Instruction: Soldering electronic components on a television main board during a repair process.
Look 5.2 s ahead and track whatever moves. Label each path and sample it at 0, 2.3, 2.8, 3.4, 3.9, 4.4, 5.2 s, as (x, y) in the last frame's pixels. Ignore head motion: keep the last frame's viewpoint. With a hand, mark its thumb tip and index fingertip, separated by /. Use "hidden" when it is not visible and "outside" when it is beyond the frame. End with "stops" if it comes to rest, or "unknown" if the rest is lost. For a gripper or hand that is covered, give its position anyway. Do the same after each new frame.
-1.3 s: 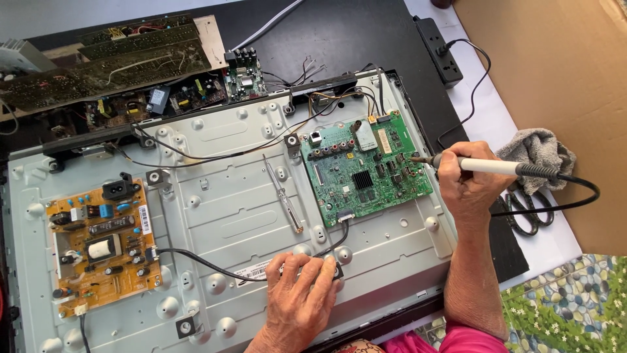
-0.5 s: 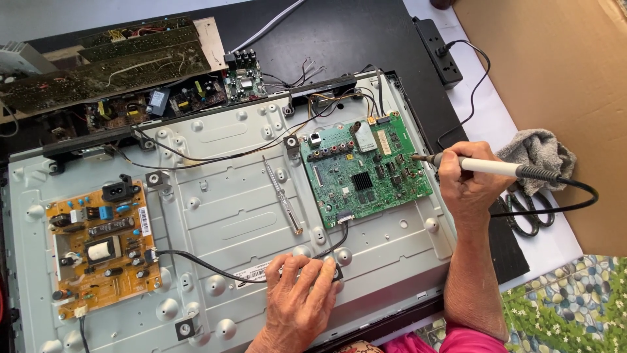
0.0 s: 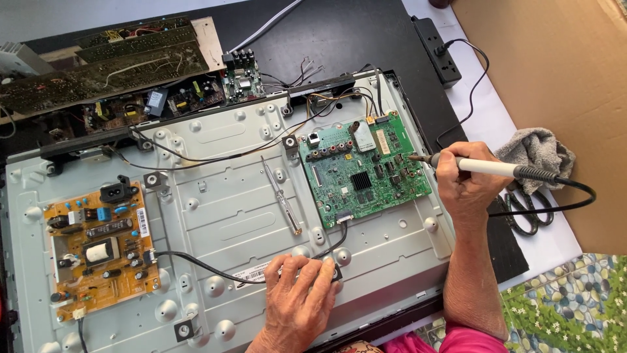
white-handled soldering iron: (480, 167) hidden hidden (475, 151) (469, 153) (430, 159) (435, 166)
left hand: (336, 277)/(329, 265) (322, 279)/(321, 269) (322, 280)/(323, 267) (318, 285)/(321, 267) (321, 282)/(322, 266) (322, 278)/(324, 264) (327, 279)/(327, 265)

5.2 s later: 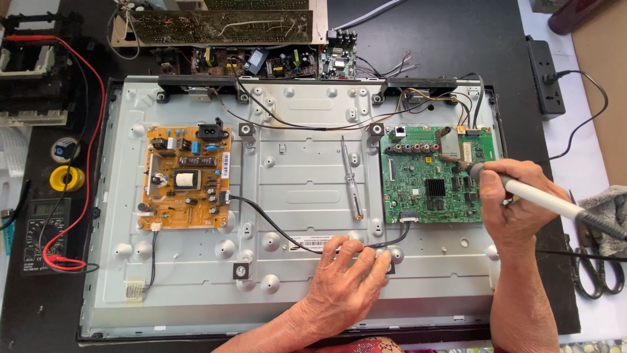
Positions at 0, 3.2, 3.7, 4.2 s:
white-handled soldering iron: (525, 191) hidden (504, 193) (503, 195)

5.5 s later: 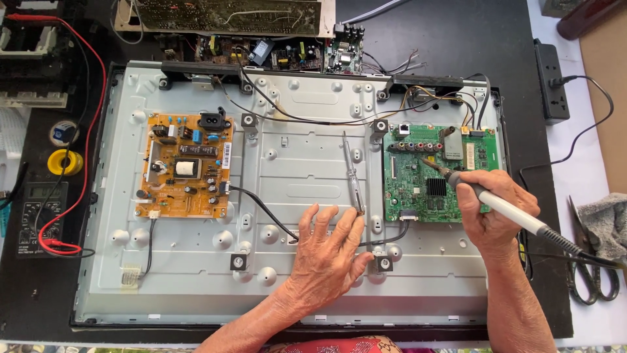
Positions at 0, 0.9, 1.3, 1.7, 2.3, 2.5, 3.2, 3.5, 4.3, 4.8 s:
white-handled soldering iron: (493, 201) (490, 201) (490, 201) (489, 201) (488, 201) (489, 201) (491, 199) (518, 200) (517, 249) (515, 249)
clear-handled tester screwdriver: (352, 172) (352, 172) (352, 172) (352, 172) (352, 172) (352, 172) (352, 172) (352, 172) (332, 186) (331, 185)
left hand: (372, 252)/(360, 220) (373, 252)/(365, 216) (373, 251)/(364, 216) (372, 252)/(365, 215) (370, 252)/(364, 215) (369, 250)/(364, 215) (370, 254)/(364, 219) (383, 253)/(370, 206) (318, 221)/(338, 223) (324, 220)/(339, 216)
right hand: (463, 182)/(465, 175) (460, 182)/(462, 174) (459, 182)/(461, 174) (457, 183)/(460, 174) (458, 183)/(460, 175) (459, 184)/(461, 176) (461, 183)/(462, 175) (486, 181)/(482, 175) (489, 222)/(484, 218) (487, 227)/(484, 221)

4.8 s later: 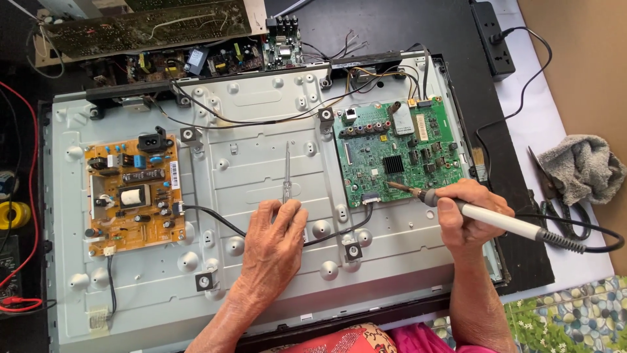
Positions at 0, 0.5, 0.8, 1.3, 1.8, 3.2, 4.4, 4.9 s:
white-handled soldering iron: (474, 213) (516, 212) (510, 227) (505, 236) (500, 240) (439, 282) (459, 271) (458, 275)
left hand: (286, 222)/(299, 215) (291, 217)/(298, 212) (302, 220)/(299, 213) stops
right hand: (445, 197)/(442, 191) (489, 195)/(493, 191) (484, 207)/(486, 206) (480, 213)/(482, 210) (478, 219)/(481, 217) (419, 249)/(430, 250) (446, 242)/(453, 243) (448, 244)/(453, 246)

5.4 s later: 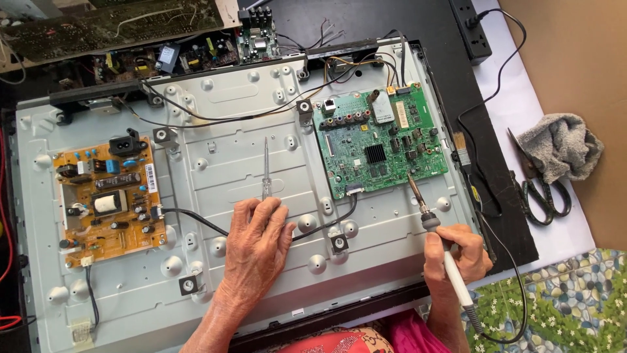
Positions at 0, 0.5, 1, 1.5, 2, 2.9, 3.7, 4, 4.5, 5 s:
white-handled soldering iron: (448, 262) (459, 253) (457, 253) (457, 258) (455, 259) (512, 171) (427, 98) (406, 100) (437, 115) (439, 109)
clear-handled tester screwdriver: (266, 181) (267, 181) (268, 182) (269, 181) (269, 182) (269, 183) (267, 188) (269, 188) (275, 197) (282, 197)
left hand: (290, 219)/(285, 212) (290, 219)/(285, 211) (292, 218)/(286, 211) (292, 219)/(287, 211) (292, 219)/(287, 211) (292, 219)/(287, 211) (272, 215)/(284, 210) (276, 216)/(285, 210) (275, 224)/(287, 212) (283, 228)/(286, 214)
right hand: (436, 232)/(443, 235) (448, 223)/(455, 223) (445, 224)/(452, 226) (446, 229)/(453, 229) (445, 230)/(452, 230) (487, 158)/(478, 150) (387, 100)/(392, 96) (367, 99)/(373, 95) (402, 131)/(399, 126) (402, 110)/(399, 106)

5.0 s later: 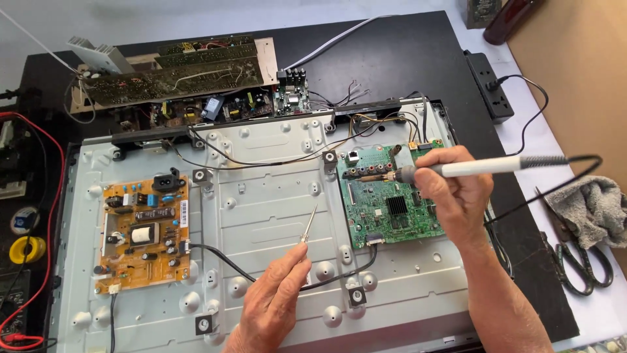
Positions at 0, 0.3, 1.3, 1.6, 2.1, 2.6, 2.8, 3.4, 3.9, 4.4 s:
white-handled soldering iron: (458, 170) (445, 178) (431, 201) (429, 196) (434, 196) (438, 195) (439, 196) (442, 190) (444, 193) (441, 196)
right hand: (422, 169)/(419, 165) (409, 175)/(410, 169) (398, 186)/(404, 182) (397, 185)/(402, 180) (398, 184)/(403, 179) (404, 181)/(408, 178) (405, 181)/(410, 179) (409, 176)/(414, 174) stops

